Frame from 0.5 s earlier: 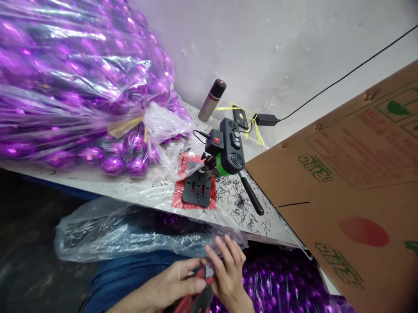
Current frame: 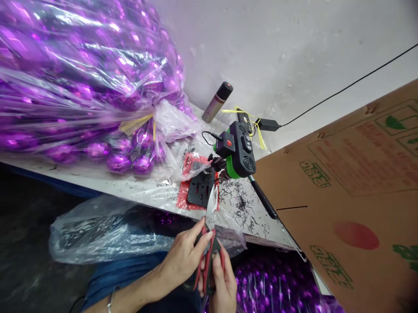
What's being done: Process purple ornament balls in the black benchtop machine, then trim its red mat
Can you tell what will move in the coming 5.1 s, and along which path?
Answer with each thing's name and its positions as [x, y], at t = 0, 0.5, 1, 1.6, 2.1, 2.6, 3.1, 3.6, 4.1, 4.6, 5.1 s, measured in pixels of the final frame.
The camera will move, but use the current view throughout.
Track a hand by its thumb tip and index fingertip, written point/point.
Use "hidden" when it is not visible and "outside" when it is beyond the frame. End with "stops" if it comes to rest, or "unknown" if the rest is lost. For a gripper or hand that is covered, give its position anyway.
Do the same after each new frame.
red-handled scissors: [209, 241] [213, 234] [215, 231] [215, 227] [217, 225] [232, 219] [211, 225] [243, 195] [221, 220] [238, 201] [241, 199]
left hand: [212, 232]/[214, 221] [220, 225]/[219, 217] [221, 228]/[217, 216] [220, 221]/[216, 209] [219, 219]/[217, 209] [209, 206]/[212, 197] [177, 167]/[178, 162] [191, 194]/[188, 181] [191, 202]/[191, 183] stops
right hand: [215, 256]/[210, 241] [221, 246]/[211, 238] [228, 242]/[216, 234] [223, 238]/[222, 225] [212, 246]/[232, 229] [236, 225]/[235, 207] [205, 230]/[215, 214] [249, 200]/[242, 187] [218, 223]/[222, 209] [238, 200]/[233, 192] [247, 201]/[238, 189]

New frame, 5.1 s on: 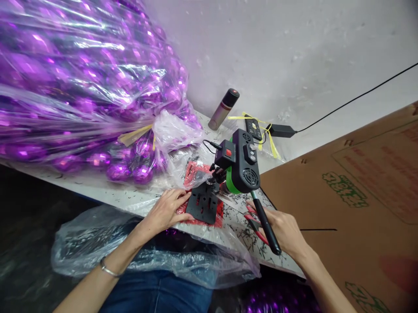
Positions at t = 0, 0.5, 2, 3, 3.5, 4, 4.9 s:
red-handled scissors: [250, 216] [254, 222] [247, 215] [247, 204] [241, 220] [235, 226] [239, 221]
right hand: [256, 219]/[246, 203] [267, 225]/[255, 206] [248, 216]/[240, 200] [250, 210]/[241, 198] [248, 223]/[243, 203] [234, 231]/[233, 210] [248, 234]/[243, 208]

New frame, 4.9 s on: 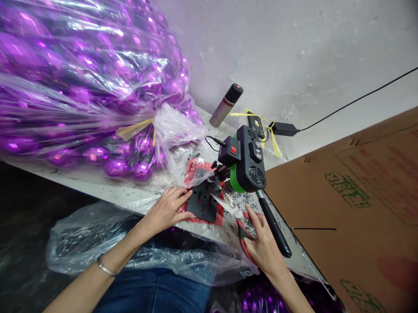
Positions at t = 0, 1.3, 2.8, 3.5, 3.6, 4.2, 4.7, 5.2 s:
red-handled scissors: [240, 220] [235, 209] [235, 214] [240, 207] [241, 206] [236, 212] [235, 216] [236, 219]
right hand: [248, 232]/[244, 207] [239, 216]/[241, 193] [231, 217]/[234, 196] [248, 210]/[242, 198] [246, 208]/[241, 198] [244, 219]/[237, 196] [234, 217]/[235, 195] [226, 225]/[228, 201]

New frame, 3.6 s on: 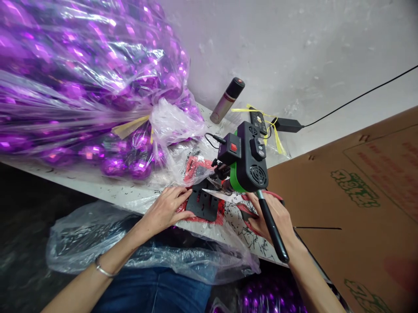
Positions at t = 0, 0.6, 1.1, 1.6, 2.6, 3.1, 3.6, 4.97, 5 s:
red-handled scissors: [242, 204] [237, 211] [236, 214] [237, 218] [235, 212] [238, 215] [246, 208] [246, 210] [246, 212]
right hand: [247, 207]/[243, 196] [245, 218]/[238, 194] [235, 216]/[236, 193] [226, 224]/[229, 199] [244, 225]/[241, 197] [245, 221]/[244, 196] [259, 217]/[245, 199] [249, 216]/[246, 211] [246, 217]/[245, 213]

